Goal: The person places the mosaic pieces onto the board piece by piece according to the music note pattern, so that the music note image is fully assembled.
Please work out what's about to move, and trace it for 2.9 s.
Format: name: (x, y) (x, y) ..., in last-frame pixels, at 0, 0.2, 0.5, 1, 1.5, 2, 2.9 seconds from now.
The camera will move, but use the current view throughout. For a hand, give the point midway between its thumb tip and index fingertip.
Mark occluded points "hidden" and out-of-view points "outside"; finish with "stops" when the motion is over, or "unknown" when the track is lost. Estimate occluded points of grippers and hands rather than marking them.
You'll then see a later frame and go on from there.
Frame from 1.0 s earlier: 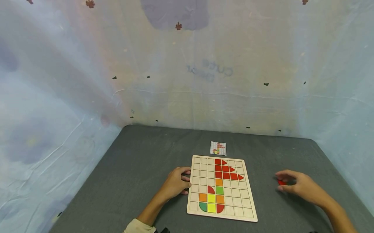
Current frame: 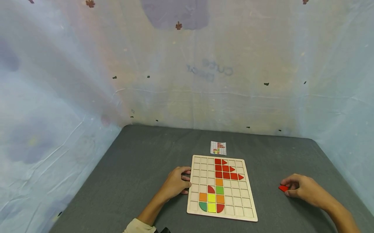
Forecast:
red mosaic piece: (284, 188) (283, 188) (278, 186) (260, 180) (239, 178) (225, 179) (209, 186)
right hand: (281, 189) (281, 190) (275, 187) (256, 183) (237, 181) (222, 181) (207, 186)

